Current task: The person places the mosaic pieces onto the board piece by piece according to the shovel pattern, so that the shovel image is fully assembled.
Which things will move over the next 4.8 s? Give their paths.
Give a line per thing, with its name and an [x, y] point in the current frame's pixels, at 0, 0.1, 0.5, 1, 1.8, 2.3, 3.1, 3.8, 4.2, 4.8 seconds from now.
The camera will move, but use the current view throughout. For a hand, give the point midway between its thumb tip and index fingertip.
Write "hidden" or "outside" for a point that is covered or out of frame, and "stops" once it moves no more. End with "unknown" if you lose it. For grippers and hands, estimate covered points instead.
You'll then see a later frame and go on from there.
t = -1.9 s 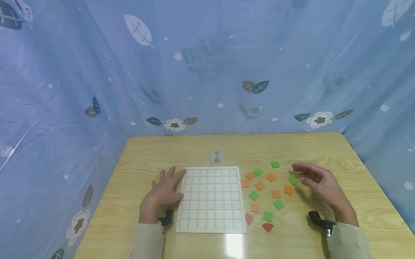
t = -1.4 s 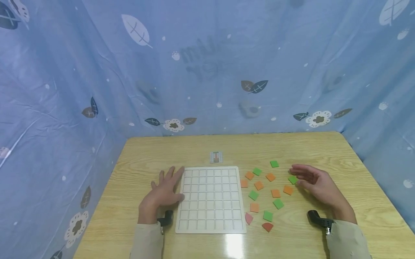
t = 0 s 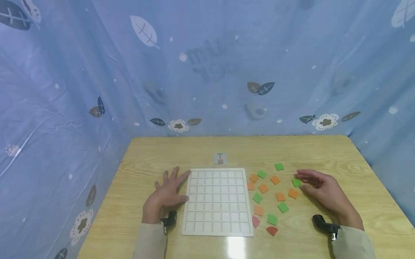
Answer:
green square mosaic tile: [296, 183] [297, 183] [296, 182] [296, 182] [275, 165] [241, 158] [212, 169] [209, 173] stops
right hand: [300, 180] [300, 180] [301, 180] [300, 180] [279, 164] [245, 157] [214, 167] [210, 172] [209, 172] [216, 170]

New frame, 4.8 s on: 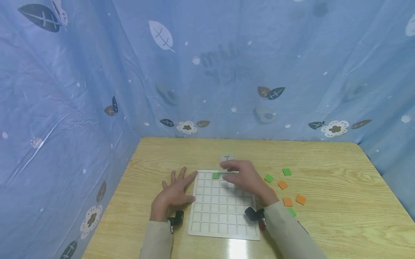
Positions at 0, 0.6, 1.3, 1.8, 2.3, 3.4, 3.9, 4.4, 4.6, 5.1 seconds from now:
green square mosaic tile: [287, 172] [287, 172] [287, 172] [287, 172] [287, 171] [286, 168] [274, 168] [261, 167] [256, 166] [247, 163]
right hand: [224, 172] [262, 172] [292, 169] [292, 169] [290, 171] [290, 167] [278, 168] [265, 167] [260, 165] [250, 162]

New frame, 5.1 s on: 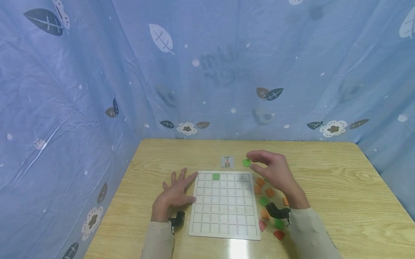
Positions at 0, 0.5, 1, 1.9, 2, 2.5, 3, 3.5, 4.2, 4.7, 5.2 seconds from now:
green square mosaic tile: [247, 163] [235, 165] [228, 171] [224, 176] stops
right hand: [250, 162] [238, 164] [229, 171] [225, 176] [225, 176] [225, 175] [230, 174] [251, 177] [291, 186] [307, 193] [305, 196]

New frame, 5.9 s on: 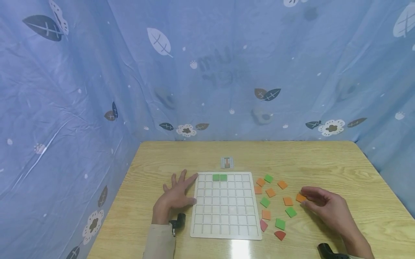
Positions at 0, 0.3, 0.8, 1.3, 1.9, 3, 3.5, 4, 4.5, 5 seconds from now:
orange square mosaic tile: [301, 198] [301, 198] [301, 198] [302, 196] [291, 181] [258, 169] [242, 171] [231, 175] [227, 181] [225, 184]
right hand: [303, 197] [303, 198] [304, 198] [305, 195] [296, 180] [261, 169] [245, 170] [233, 175] [228, 181] [226, 184]

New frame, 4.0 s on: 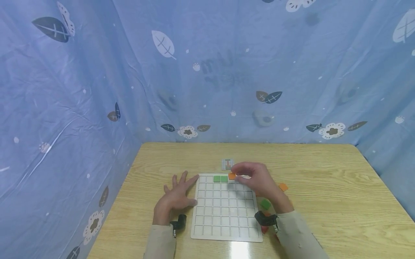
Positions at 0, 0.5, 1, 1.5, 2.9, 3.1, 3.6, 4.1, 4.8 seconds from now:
orange square mosaic tile: [232, 176] [228, 182] [226, 186] stops
right hand: [234, 177] [229, 182] [226, 186] [226, 186] [245, 187] [256, 189] [280, 193] [288, 201] [291, 204]

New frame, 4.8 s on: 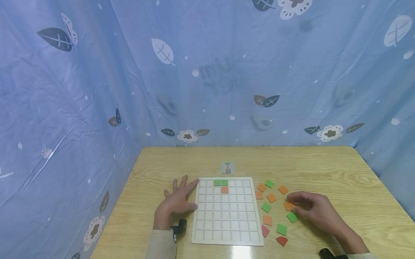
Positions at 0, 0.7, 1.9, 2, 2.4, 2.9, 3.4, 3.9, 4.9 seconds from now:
orange square mosaic tile: [289, 206] [289, 205] [269, 181] [266, 179] [257, 176] [242, 180] [232, 189] [228, 194] [226, 197]
right hand: [291, 206] [292, 205] [273, 181] [270, 180] [260, 176] [245, 181] [235, 189] [229, 196] [227, 197]

